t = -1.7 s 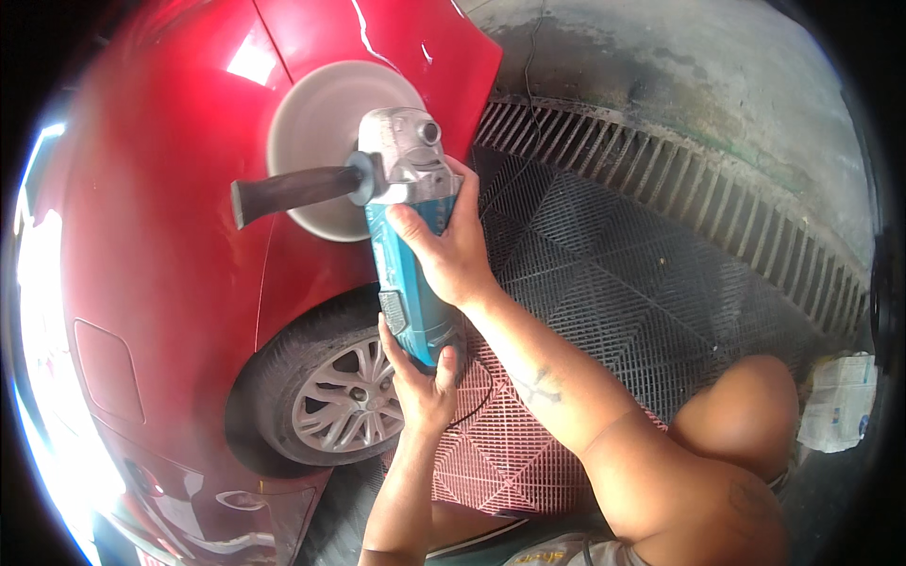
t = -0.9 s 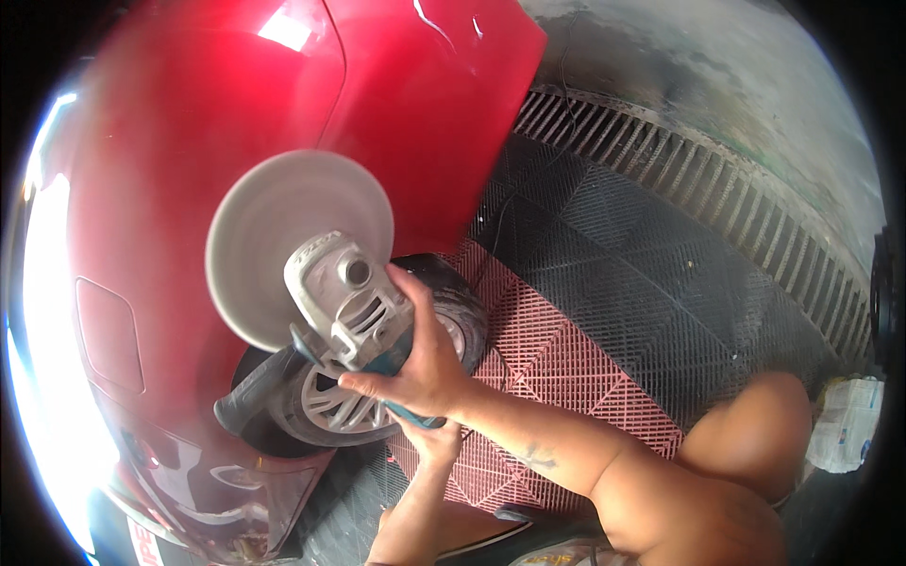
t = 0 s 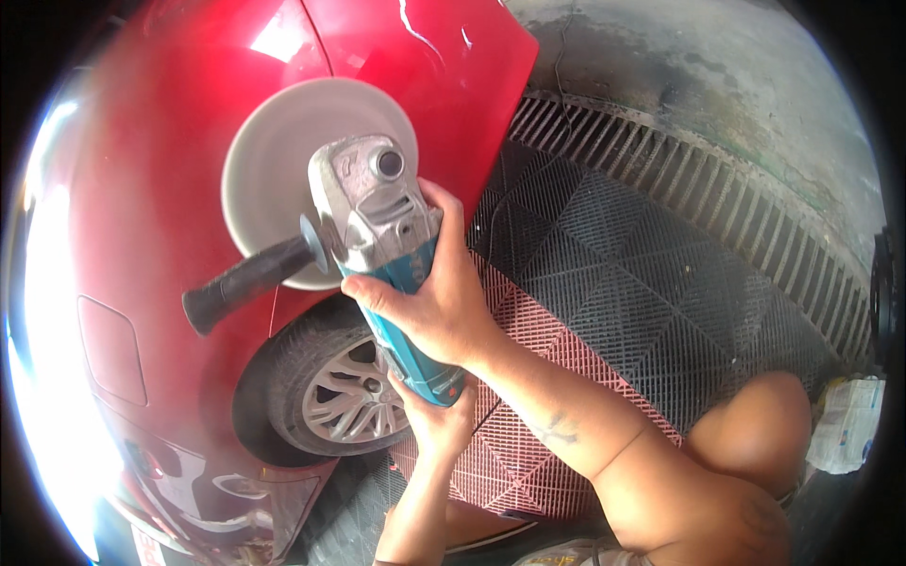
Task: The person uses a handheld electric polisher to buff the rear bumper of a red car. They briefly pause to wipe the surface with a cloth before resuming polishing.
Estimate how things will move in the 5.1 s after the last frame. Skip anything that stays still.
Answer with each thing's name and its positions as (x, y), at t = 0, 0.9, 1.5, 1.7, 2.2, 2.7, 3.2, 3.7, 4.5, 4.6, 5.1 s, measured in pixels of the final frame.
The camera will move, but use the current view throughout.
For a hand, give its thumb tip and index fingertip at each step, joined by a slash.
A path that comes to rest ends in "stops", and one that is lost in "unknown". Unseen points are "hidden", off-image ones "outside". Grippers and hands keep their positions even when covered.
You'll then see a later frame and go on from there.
teal electric polisher with white pad: (377, 235) (353, 159) (294, 377) (311, 356) (407, 213) (301, 415) (364, 303) (422, 257) (406, 331) (438, 311) (391, 334)
left hand: (474, 375)/(400, 357) (479, 338)/(398, 313) (493, 411)/(451, 393) (508, 404)/(465, 387) (494, 348)/(428, 329) (458, 435)/(415, 416) (475, 402)/(429, 377) (491, 383)/(438, 363) (434, 430)/(381, 408) (439, 429)/(389, 401) (436, 426)/(383, 410)
right hand: (350, 291)/(420, 184) (320, 208)/(397, 109) (333, 432)/(313, 320) (353, 415)/(339, 300) (392, 273)/(434, 170) (324, 467)/(306, 380) (358, 387)/(390, 265) (398, 327)/(440, 222) (389, 393)/(424, 322) (420, 364)/(447, 318) (386, 403)/(413, 321)

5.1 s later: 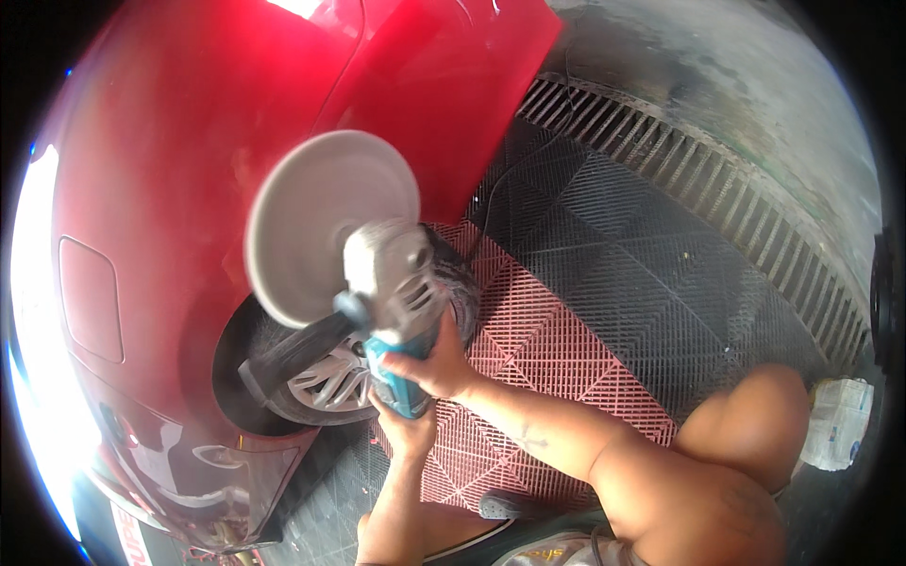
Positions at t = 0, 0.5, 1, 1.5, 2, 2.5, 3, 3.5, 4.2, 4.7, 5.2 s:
teal electric polisher with white pad: (388, 294) (496, 199) (477, 212) (428, 225) (430, 192) (362, 256) (439, 157) (307, 360) (467, 208) (442, 247) (517, 144)
left hand: (428, 396)/(372, 377) (499, 348)/(438, 307) (483, 356)/(423, 320) (479, 351)/(417, 328) (477, 332)/(411, 307) (470, 357)/(419, 341) (491, 316)/(421, 293) (422, 413)/(396, 397) (477, 344)/(414, 323) (464, 367)/(401, 344) (509, 295)/(441, 261)
right hand: (383, 363)/(414, 280) (500, 219)/(504, 198) (475, 238)/(489, 208) (419, 282)/(455, 211) (417, 234)/(459, 177) (371, 333)/(411, 218) (411, 205)/(450, 148) (324, 426)/(341, 323) (462, 244)/(483, 202) (441, 284)/(468, 233) (513, 172)/(519, 155)

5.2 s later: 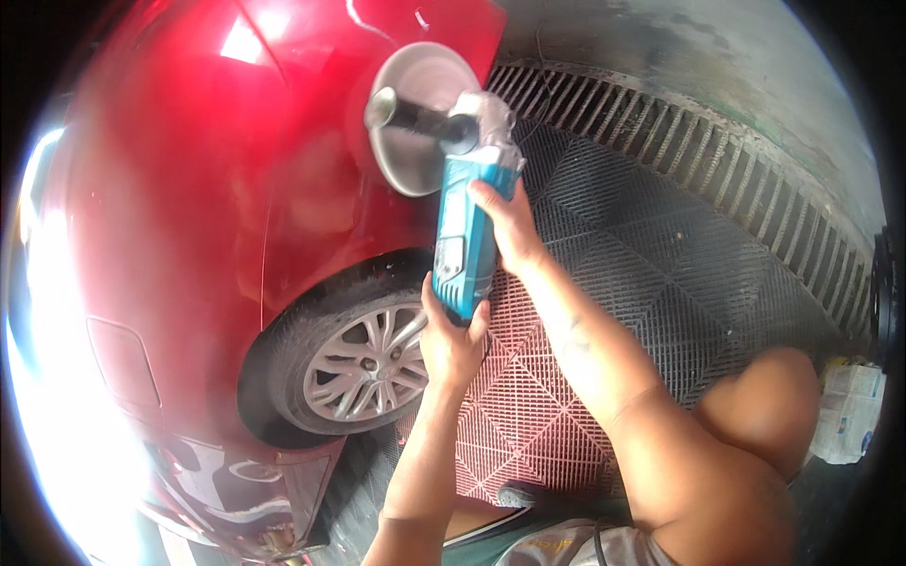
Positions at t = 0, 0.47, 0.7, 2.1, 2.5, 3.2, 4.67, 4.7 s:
teal electric polisher with white pad: (473, 161) (397, 309) (342, 344) (515, 174) (476, 275) (473, 169) (388, 169) (386, 165)
left hand: (488, 308)/(422, 283) (412, 427)/(354, 396) (385, 439)/(331, 415) (521, 311)/(462, 268) (483, 396)/(429, 360) (502, 307)/(441, 279) (447, 332)/(390, 298) (449, 329)/(392, 295)
right hand: (467, 194)/(477, 171) (384, 361)/(398, 320) (338, 403)/(364, 335) (538, 179)/(489, 190) (495, 288)/(456, 286) (472, 178)/(490, 147) (364, 194)/(424, 127) (362, 189)/(423, 124)

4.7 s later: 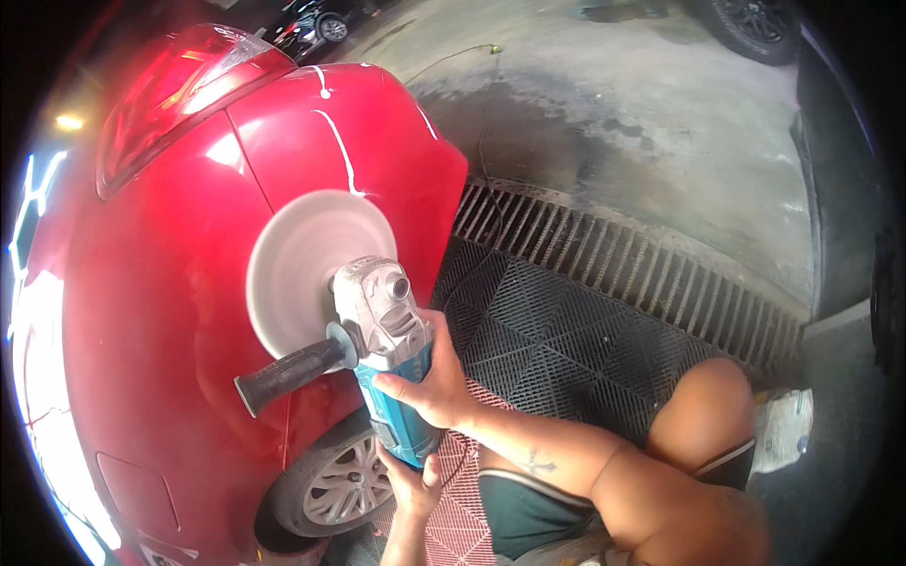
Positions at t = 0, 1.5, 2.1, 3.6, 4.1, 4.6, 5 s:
teal electric polisher with white pad: (377, 337) (359, 263) (320, 305) (314, 216) (326, 225) (245, 240) (407, 182)
left hand: (437, 456)/(380, 428) (449, 389)/(393, 381) (458, 390)/(395, 384) (453, 345)/(393, 341) (449, 353)/(385, 352) (416, 360)/(356, 360) (470, 328)/(407, 321)
right hand: (376, 378)/(409, 309) (371, 295)/(404, 218) (336, 344)/(362, 240) (300, 249)/(348, 164) (313, 269)/(356, 179) (247, 294)/(298, 183) (405, 175)/(429, 156)

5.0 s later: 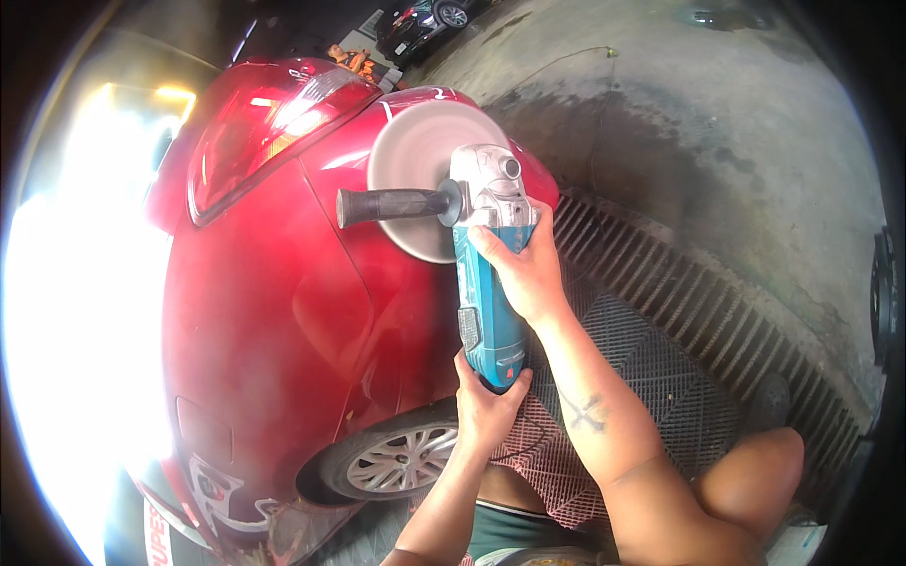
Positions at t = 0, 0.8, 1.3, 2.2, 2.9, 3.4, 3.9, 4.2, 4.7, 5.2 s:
teal electric polisher with white pad: (484, 226) (505, 223) (454, 313) (509, 279) (460, 256) (435, 285) (437, 256) (425, 286) (358, 344) (431, 256)
left hand: (526, 371)/(473, 350) (524, 370)/(469, 342) (505, 420)/(451, 399) (532, 406)/(493, 381) (518, 382)/(469, 358) (519, 399)/(467, 378) (529, 375)/(476, 356) (517, 396)/(466, 377) (476, 426)/(444, 410) (518, 378)/(476, 365)
right hand: (471, 231)/(507, 203) (494, 228)/(528, 211) (446, 351)/(492, 291) (495, 306)/(530, 261) (451, 283)/(506, 226) (436, 336)/(486, 260) (425, 296)/(477, 221) (415, 335)/(465, 252) (357, 402)/(397, 307) (410, 301)/(460, 222)

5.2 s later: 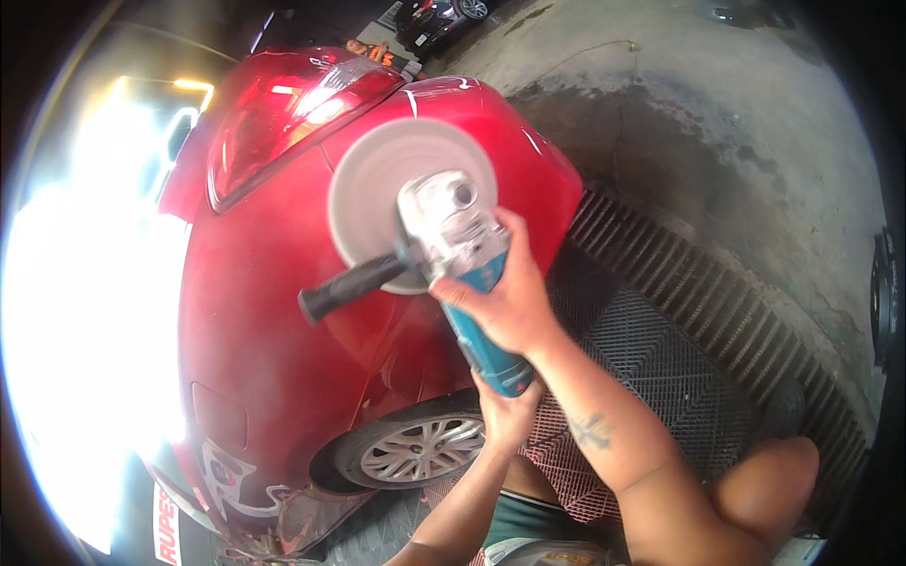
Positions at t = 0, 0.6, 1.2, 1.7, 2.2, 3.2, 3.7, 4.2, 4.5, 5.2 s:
teal electric polisher with white pad: (453, 246) (372, 282) (413, 260) (312, 322) (316, 295) (341, 286) (396, 303) (527, 271) (461, 333) (485, 288)
left hand: (536, 372)/(494, 358) (497, 390)/(464, 372) (519, 381)/(480, 365) (482, 399)/(450, 391) (486, 392)/(456, 380) (479, 397)/(443, 381) (522, 397)/(484, 385) (563, 386)/(521, 376) (532, 419)/(494, 404) (552, 395)/(501, 381)
right hand: (432, 291)/(484, 213) (357, 337)/(412, 238) (387, 306)/(444, 216) (318, 379)/(346, 271) (320, 358)/(358, 247) (327, 347)/(376, 240) (390, 363)/(429, 261) (522, 299)/(550, 248) (446, 388)/(487, 306) (475, 342)/(507, 268)

